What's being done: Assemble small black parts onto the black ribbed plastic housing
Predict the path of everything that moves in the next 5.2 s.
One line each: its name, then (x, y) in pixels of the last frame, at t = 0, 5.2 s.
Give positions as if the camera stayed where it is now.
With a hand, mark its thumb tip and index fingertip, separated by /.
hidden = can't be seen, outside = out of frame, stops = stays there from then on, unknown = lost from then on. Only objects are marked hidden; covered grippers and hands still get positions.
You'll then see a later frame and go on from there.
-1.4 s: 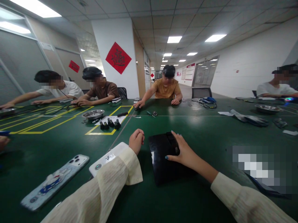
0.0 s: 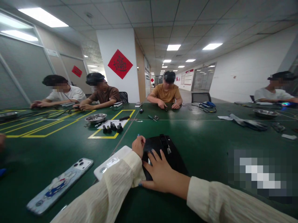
glossy black plastic housing panel: (164, 160) (232, 136)
left hand: (140, 135)/(144, 144) (147, 140)/(148, 143)

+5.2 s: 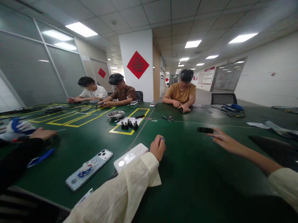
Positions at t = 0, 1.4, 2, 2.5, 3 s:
glossy black plastic housing panel: (277, 149) hidden hidden (262, 136) (204, 148)
left hand: (163, 139)/(164, 143) (167, 150)/(171, 142) (179, 168)/(182, 168) (180, 170)/(182, 169) (174, 163)/(177, 163)

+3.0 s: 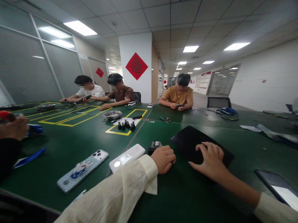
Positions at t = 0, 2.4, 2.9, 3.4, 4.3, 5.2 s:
glossy black plastic housing panel: (200, 149) (193, 176) stops
small black mounting part: (155, 147) (155, 147) (157, 147) (160, 146) (160, 146) (173, 156)
left hand: (171, 164)/(174, 164) (173, 160)/(174, 163) (165, 149)/(169, 147) (158, 144)/(157, 137) (162, 150)/(156, 133) (185, 168)/(175, 145)

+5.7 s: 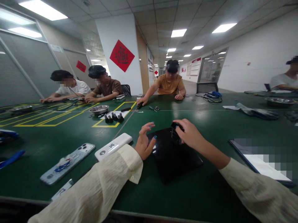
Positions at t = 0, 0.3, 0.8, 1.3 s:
right hand: (178, 127)/(173, 122) (173, 129)/(170, 123) (177, 123)/(173, 121) (178, 130)/(183, 134)

